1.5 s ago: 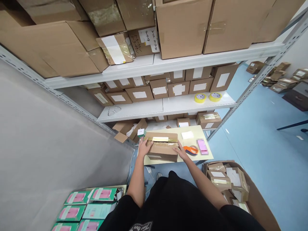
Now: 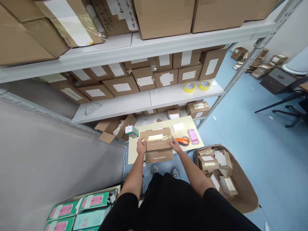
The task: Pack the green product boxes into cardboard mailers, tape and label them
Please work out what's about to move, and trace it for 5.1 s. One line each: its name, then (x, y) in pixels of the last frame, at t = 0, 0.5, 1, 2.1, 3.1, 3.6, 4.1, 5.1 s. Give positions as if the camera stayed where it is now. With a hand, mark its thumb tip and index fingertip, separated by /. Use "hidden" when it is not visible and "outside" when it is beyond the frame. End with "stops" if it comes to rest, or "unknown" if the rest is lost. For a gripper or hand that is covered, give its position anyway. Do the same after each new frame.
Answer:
orange and blue tape dispenser: (183, 141) (180, 140) hidden (164, 140) (166, 141) (165, 141) (163, 140) (158, 138)
left hand: (144, 140)/(143, 139) (146, 138)/(142, 138) (146, 138)/(143, 138) (150, 134)/(152, 137) (165, 133)/(167, 131) (160, 132)/(162, 127) (151, 132)/(154, 128) (135, 137)/(133, 135)
right hand: (168, 142)/(169, 136) (180, 143)/(181, 141) unknown

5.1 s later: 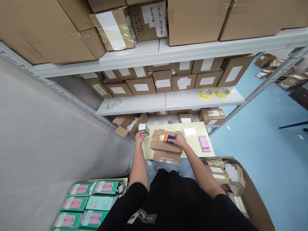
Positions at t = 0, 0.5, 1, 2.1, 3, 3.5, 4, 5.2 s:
brown cardboard mailer box: (167, 145) (167, 145) (167, 145) (168, 143) (168, 142) (168, 143) (165, 145) (168, 136)
orange and blue tape dispenser: (169, 139) (167, 139) (169, 140) (197, 143) (196, 144) (195, 148) stops
right hand: (168, 140)/(174, 141) (166, 141)/(172, 141) (167, 140)/(174, 141) (194, 145)/(200, 141) (190, 143)/(191, 144) (180, 141)/(184, 139) (182, 135)/(181, 140) (184, 146)/(184, 141)

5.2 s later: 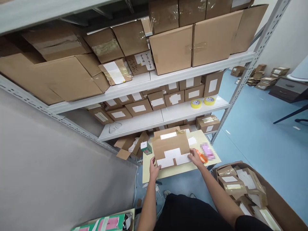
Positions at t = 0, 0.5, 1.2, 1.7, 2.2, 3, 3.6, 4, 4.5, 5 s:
brown cardboard mailer box: (171, 148) (173, 151) (173, 156) (170, 157) (172, 155) (172, 166) (167, 209) outside outside outside
left hand: (161, 165)/(155, 157) (159, 165)/(153, 156) (167, 171)/(167, 161) (161, 168)/(156, 158) (160, 167)/(161, 164) (166, 189)/(167, 184) outside outside outside outside
right hand: (189, 156)/(188, 151) (193, 161)/(191, 150) (181, 162)/(181, 151) (184, 168)/(183, 152) (177, 148)/(178, 139) (170, 152)/(167, 148) (153, 196)/(147, 191) outside outside outside

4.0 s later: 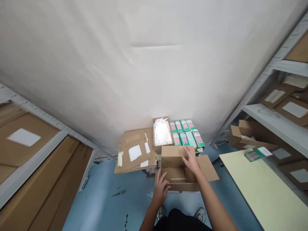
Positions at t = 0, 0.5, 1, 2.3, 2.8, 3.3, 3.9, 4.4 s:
brown cardboard mailer box: (180, 171) (160, 165) (165, 163) (170, 171) (248, 192) (302, 204) (285, 175) (288, 175)
green product box: (257, 154) (257, 154) (257, 154) (257, 154) (257, 154) (257, 154) (257, 154) (250, 145)
handful of white paper strips: hidden hidden hidden (171, 177) (251, 200) (302, 211) (284, 173) (294, 174)
left hand: (168, 185)/(169, 186) (151, 176)/(152, 177) (155, 176)/(157, 177) (159, 183)/(161, 184) (221, 192)/(220, 193) (259, 187)/(259, 189) (259, 159)/(263, 153) (250, 142)/(257, 136)
right hand: (184, 156)/(183, 148) (165, 144)/(165, 137) (167, 139)/(166, 135) (179, 169)/(178, 163) (266, 203)/(265, 191) outside (286, 165)/(291, 163) unknown

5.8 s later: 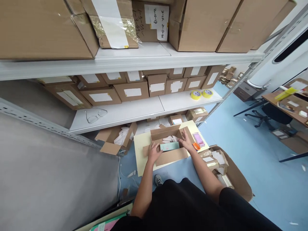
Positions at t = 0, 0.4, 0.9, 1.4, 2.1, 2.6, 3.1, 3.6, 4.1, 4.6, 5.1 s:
brown cardboard mailer box: (168, 145) (170, 146) (183, 155) outside outside outside outside outside outside outside outside
green product box: (169, 146) (172, 147) (181, 160) (189, 224) outside outside outside outside outside outside outside
handful of white paper strips: (170, 139) (173, 141) (188, 156) outside outside outside outside outside outside hidden hidden
left hand: (161, 151)/(158, 144) (162, 156)/(162, 155) (176, 173)/(176, 173) outside outside outside outside outside outside outside outside

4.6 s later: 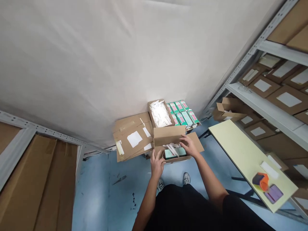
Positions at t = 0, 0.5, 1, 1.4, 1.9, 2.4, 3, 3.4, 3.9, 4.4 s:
brown cardboard mailer box: (172, 146) (209, 140) (250, 145) (256, 139) (250, 137) (249, 137) (251, 136) (252, 136) (252, 136) (247, 137)
green product box: (175, 153) (217, 148) (263, 153) (262, 141) (258, 135) (258, 135) (258, 135) hidden hidden hidden
handful of white paper strips: (172, 149) (214, 143) (260, 148) (260, 137) (260, 132) (260, 132) (260, 132) (260, 132) (260, 132) hidden
left hand: (164, 161)/(165, 162) (196, 151)/(197, 152) (233, 147)/(232, 148) (236, 137)/(237, 138) (230, 123)/(228, 123) (227, 132)/(235, 131) (229, 132)/(237, 130) (237, 125)/(236, 124) (260, 123)/(262, 121) (246, 131)/(246, 126)
right hand: (180, 143)/(178, 140) (226, 147)/(225, 140) (273, 163)/(278, 158) (277, 159)/(284, 156) (266, 154)/(274, 153) (266, 154)/(269, 155) (260, 150)/(258, 150) (261, 151)/(260, 157) (258, 153)/(261, 157) (252, 154)/(258, 157)

